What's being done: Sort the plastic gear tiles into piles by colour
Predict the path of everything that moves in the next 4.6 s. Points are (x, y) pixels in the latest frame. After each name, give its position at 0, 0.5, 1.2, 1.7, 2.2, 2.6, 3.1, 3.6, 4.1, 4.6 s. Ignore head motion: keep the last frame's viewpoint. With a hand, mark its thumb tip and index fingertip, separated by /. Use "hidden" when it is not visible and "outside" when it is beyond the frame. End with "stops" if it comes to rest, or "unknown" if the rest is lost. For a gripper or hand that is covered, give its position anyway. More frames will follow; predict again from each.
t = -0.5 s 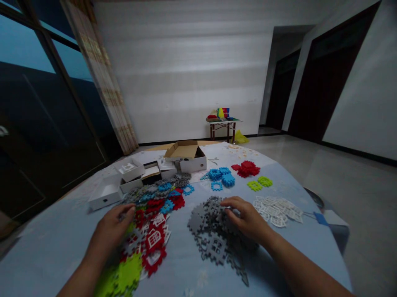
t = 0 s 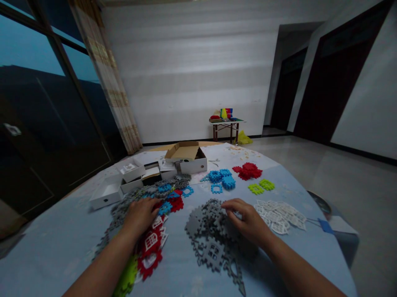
blue square gear tile: (165, 209) (168, 211) (167, 211) (173, 194) (202, 186) (203, 190) (216, 186) stops
left hand: (159, 208)/(161, 204) (162, 211)/(162, 209) (168, 214)/(163, 213) (171, 199)/(171, 198) (205, 191)/(200, 185) (203, 196)/(199, 188) (210, 182)/(207, 176) (184, 195)/(184, 189) (188, 181)/(187, 175) (183, 189)/(185, 185)
right hand: (229, 213)/(221, 208) (229, 210)/(221, 207) (230, 212)/(222, 208) (238, 201)/(231, 197) (237, 201)/(231, 197) (238, 200)/(231, 197) (238, 200)/(231, 197) (237, 202)/(230, 199) stops

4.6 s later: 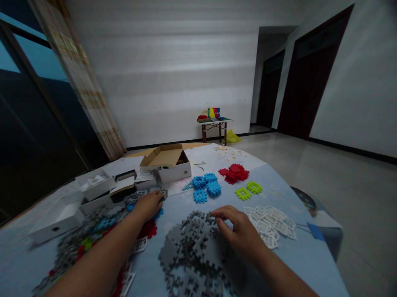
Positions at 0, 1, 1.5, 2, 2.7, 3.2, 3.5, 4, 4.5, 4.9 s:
blue open-frame gear tile: (159, 213) (159, 213) (159, 213) (159, 213) (159, 213) (159, 213) (159, 213) (159, 213) (159, 213) (153, 224)
grey lattice gear tile: (160, 195) (172, 252) (172, 254) (172, 254) hidden hidden hidden hidden hidden hidden
grey open-frame gear tile: hidden (156, 200) (156, 200) (157, 201) (178, 249) hidden hidden hidden hidden hidden
solid grey square gear tile: hidden hidden hidden hidden hidden hidden (153, 192) (144, 202) (168, 237) (200, 284)
left hand: (161, 203)/(165, 198) (172, 231)/(177, 223) (154, 202)/(156, 198) (158, 203)/(164, 197) (170, 240)/(172, 223) (156, 196)/(161, 190) (153, 195)/(159, 191) (148, 192)/(150, 192) unknown
right hand: (219, 221)/(210, 217) (221, 220)/(213, 216) (219, 220)/(212, 217) (220, 220)/(212, 216) (221, 218)/(214, 214) (220, 219)/(213, 216) (219, 220)/(212, 217) (220, 218)/(213, 216) (232, 207)/(225, 204) (224, 219)/(218, 218)

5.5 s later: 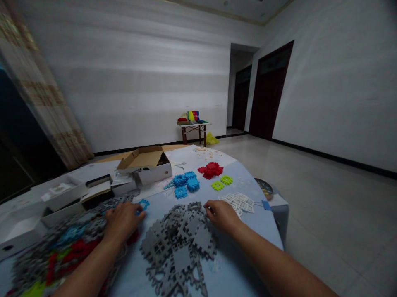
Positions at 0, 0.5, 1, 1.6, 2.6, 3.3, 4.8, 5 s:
blue open-frame gear tile: (143, 205) (170, 192) (183, 190) (182, 191) (182, 191) hidden hidden hidden
blue gear tile with pale centre: (114, 212) (114, 212) (114, 212) (117, 211) hidden (183, 192) stops
blue triangular gear tile: hidden hidden hidden hidden hidden hidden (124, 214) (139, 194)
left hand: (144, 212)/(143, 212) (173, 197)/(173, 196) (180, 193)/(179, 190) (119, 212)/(119, 210) unknown
right hand: (208, 210)/(203, 209) (208, 213)/(203, 212) (209, 210)/(204, 209) (208, 214)/(202, 215) stops

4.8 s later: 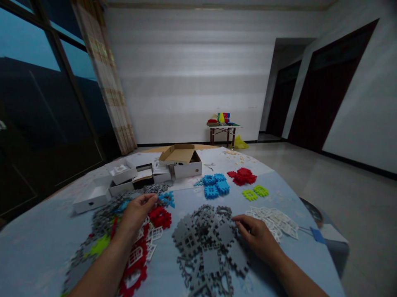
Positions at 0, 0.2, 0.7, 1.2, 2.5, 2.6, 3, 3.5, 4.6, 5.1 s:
blue triangular gear tile: (167, 199) (177, 185) (200, 180) (199, 180) (198, 183) stops
blue gear tile with white window: (122, 206) (122, 206) (122, 206) (122, 206) (122, 206) (122, 206) (122, 206) (122, 206) (122, 206) (130, 202)
grey window gear tile: hidden hidden (145, 208) (145, 208) hidden hidden (149, 206) (185, 214) (202, 248) (202, 248)
left hand: (159, 195)/(157, 196) (170, 183)/(169, 186) (197, 184)/(198, 184) (196, 181)/(193, 178) (149, 195)/(148, 197) (147, 200)/(147, 199) (153, 205)/(153, 204) (177, 207)/(178, 210) (125, 210)/(131, 204) (126, 207)/(130, 206)
right hand: (237, 224)/(232, 222) (237, 222)/(231, 221) (238, 221)/(231, 219) (236, 222)/(230, 222) (237, 222)/(232, 220) (237, 221)/(232, 220) (239, 221)/(232, 220) (239, 221)/(233, 219) (239, 225)/(237, 218) (240, 223)/(238, 218)

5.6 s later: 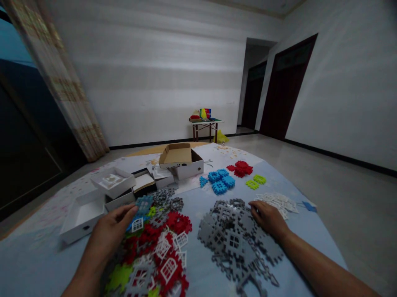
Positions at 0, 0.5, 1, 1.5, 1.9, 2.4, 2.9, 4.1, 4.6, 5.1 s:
blue gear tile with white window: (143, 205) (184, 195) (220, 182) stops
blue triangular gear tile: (132, 226) (132, 226) (132, 226) (132, 226) (132, 226) (132, 226) hidden hidden (173, 202) (193, 204)
left hand: (138, 208)/(138, 209) (181, 198)/(176, 200) (216, 180)/(213, 185) (200, 186)/(199, 188) (212, 181)/(210, 184) (210, 183)/(208, 184) (164, 218)/(161, 214) unknown

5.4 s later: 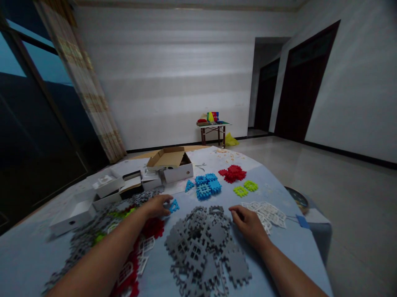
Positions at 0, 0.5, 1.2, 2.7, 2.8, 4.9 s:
blue triangular gear tile: (174, 206) (176, 195) (190, 184) stops
red gear tile: hidden hidden hidden (154, 206) (157, 206) (230, 168)
left hand: (168, 213)/(173, 200) (175, 200)/(173, 195) (182, 182)/(180, 179) (145, 207)/(145, 208) (148, 208)/(148, 208) unknown
right hand: (233, 212)/(228, 212) (233, 211)/(228, 211) (233, 210)/(229, 211) (234, 213)/(229, 212) (234, 213)/(229, 212) (227, 167)/(231, 163)

